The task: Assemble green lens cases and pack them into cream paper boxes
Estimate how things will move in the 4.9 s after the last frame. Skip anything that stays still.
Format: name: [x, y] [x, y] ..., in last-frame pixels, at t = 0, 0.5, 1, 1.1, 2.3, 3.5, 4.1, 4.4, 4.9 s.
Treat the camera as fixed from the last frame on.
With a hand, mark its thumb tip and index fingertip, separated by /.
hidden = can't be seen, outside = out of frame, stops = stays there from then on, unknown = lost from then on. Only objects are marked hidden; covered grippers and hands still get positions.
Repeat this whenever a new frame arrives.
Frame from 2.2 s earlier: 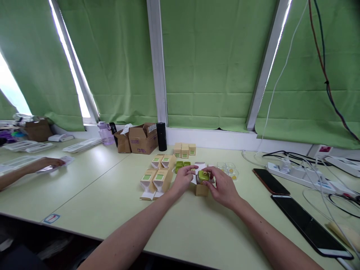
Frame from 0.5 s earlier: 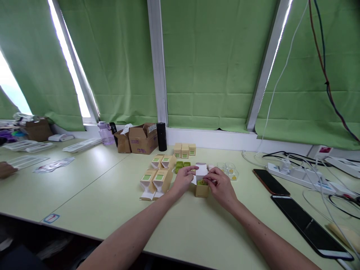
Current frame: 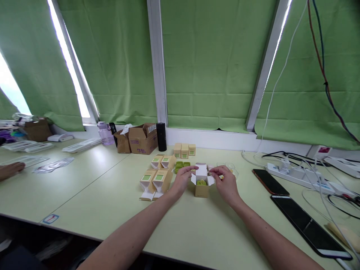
left hand: [194, 174]/[199, 169] [194, 174]/[200, 169] [199, 177]/[199, 169] [199, 177]/[199, 170] [199, 180]/[198, 170] [198, 179]/[197, 171] [199, 179]/[198, 177] [199, 178]/[198, 177] [195, 177]/[198, 175]
right hand: [213, 172]/[210, 173] [214, 173]/[210, 171] [213, 174]/[211, 170] [213, 174]/[212, 169] [206, 177]/[208, 171] [205, 179]/[207, 171] [207, 180]/[207, 171] [210, 178]/[207, 174] [206, 183]/[206, 182]

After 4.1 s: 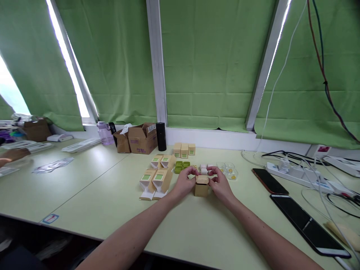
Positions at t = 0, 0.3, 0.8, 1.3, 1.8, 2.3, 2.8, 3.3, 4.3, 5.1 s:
cream paper box: [201, 187] [202, 187] [201, 188] [200, 188] [200, 187] [200, 187] [201, 187] [199, 186] [202, 184] [200, 159]
left hand: [198, 178]/[198, 177] [198, 178]/[198, 177] [195, 177]/[198, 175] [200, 177]/[200, 174] [198, 181]/[201, 174] [198, 183]/[200, 174] [199, 181]/[201, 174] [195, 171]/[196, 170] [195, 172]/[195, 169] [197, 163]/[204, 152]
right hand: [207, 179]/[207, 170] [210, 177]/[206, 174] [206, 182]/[206, 181] [207, 184]/[207, 184] [207, 185]/[207, 187] [208, 186]/[208, 188] [209, 188]/[204, 182] [209, 181]/[208, 174] [214, 189]/[211, 187] [213, 188]/[211, 187]

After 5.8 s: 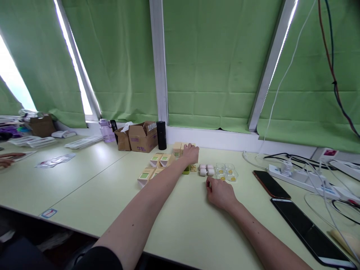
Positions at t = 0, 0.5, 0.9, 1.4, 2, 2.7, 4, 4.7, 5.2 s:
green lens case: [186, 171] [186, 171] [186, 171] [186, 171] [186, 171] [186, 171] [199, 174] [200, 172] [199, 170]
left hand: [194, 158]/[198, 152] [199, 166]/[199, 158] [198, 163]/[197, 156] [198, 163]/[198, 155] [197, 159]/[197, 154] [180, 171]/[181, 173] [188, 178]/[193, 184] [194, 176]/[199, 169] [194, 170]/[194, 168]
right hand: [211, 189]/[209, 188] [211, 189]/[209, 188] [211, 189]/[209, 188] [210, 189]/[209, 188] [210, 189]/[209, 188] [211, 189]/[209, 188] [205, 182]/[204, 169] [203, 179]/[205, 167] [202, 180]/[203, 165]

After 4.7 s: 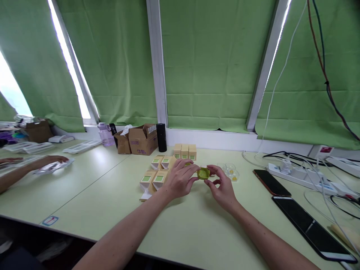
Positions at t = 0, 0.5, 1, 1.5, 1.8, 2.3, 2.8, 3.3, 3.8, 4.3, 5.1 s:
green lens case: [203, 173] [202, 171] [203, 173] [205, 176] [203, 178] [188, 161] [189, 163] [191, 164] [196, 171] [198, 173] [199, 174]
left hand: [196, 177]/[202, 170] [196, 171]/[196, 169] [195, 171]/[196, 176] [198, 178]/[199, 174] [198, 180]/[208, 173] [189, 167]/[186, 157] [190, 170]/[186, 158] [193, 171]/[189, 160] [196, 178]/[194, 165] [198, 180]/[196, 168] [199, 182]/[198, 169]
right hand: [206, 180]/[207, 168] [205, 181]/[206, 165] [204, 180]/[205, 169] [206, 178]/[205, 171] [203, 179]/[201, 172] [206, 182]/[199, 179] [200, 178]/[196, 177] [204, 187]/[199, 189] [206, 175]/[205, 172] [212, 170]/[210, 175] [207, 176]/[209, 173]

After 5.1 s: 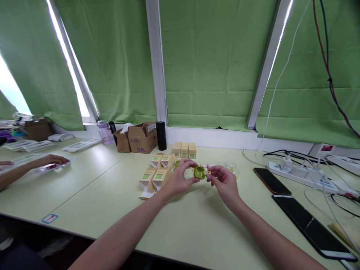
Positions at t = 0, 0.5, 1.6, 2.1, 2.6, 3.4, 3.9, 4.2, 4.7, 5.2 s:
left hand: [199, 180]/[198, 168] [201, 182]/[200, 169] [203, 185]/[203, 172] [203, 185]/[204, 171] [200, 181]/[202, 169] [199, 175]/[200, 178] [200, 174]/[199, 179] [199, 174]/[199, 179] [199, 173]/[198, 178] [197, 172]/[195, 178]
right hand: [207, 174]/[209, 172] [209, 176]/[205, 174] [208, 177]/[204, 177] [208, 177]/[204, 178] [208, 181]/[203, 169] stops

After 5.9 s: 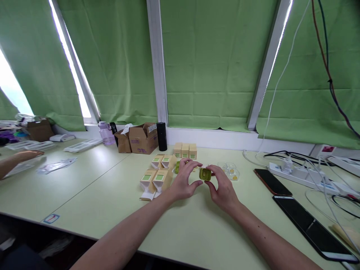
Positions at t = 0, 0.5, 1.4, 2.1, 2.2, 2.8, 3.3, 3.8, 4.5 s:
left hand: [201, 181]/[203, 167] [201, 180]/[204, 168] [200, 180]/[203, 169] [201, 179]/[203, 168] [200, 179]/[203, 169] [203, 177]/[202, 168] [199, 171]/[198, 181] [195, 174]/[199, 168] [202, 178]/[203, 166]
right hand: [209, 180]/[206, 168] [208, 180]/[202, 175] [208, 180]/[200, 175] [208, 180]/[200, 177] [208, 180]/[200, 175] [207, 182]/[205, 167] [210, 181]/[204, 169] [207, 179]/[206, 168] [212, 174]/[209, 167]

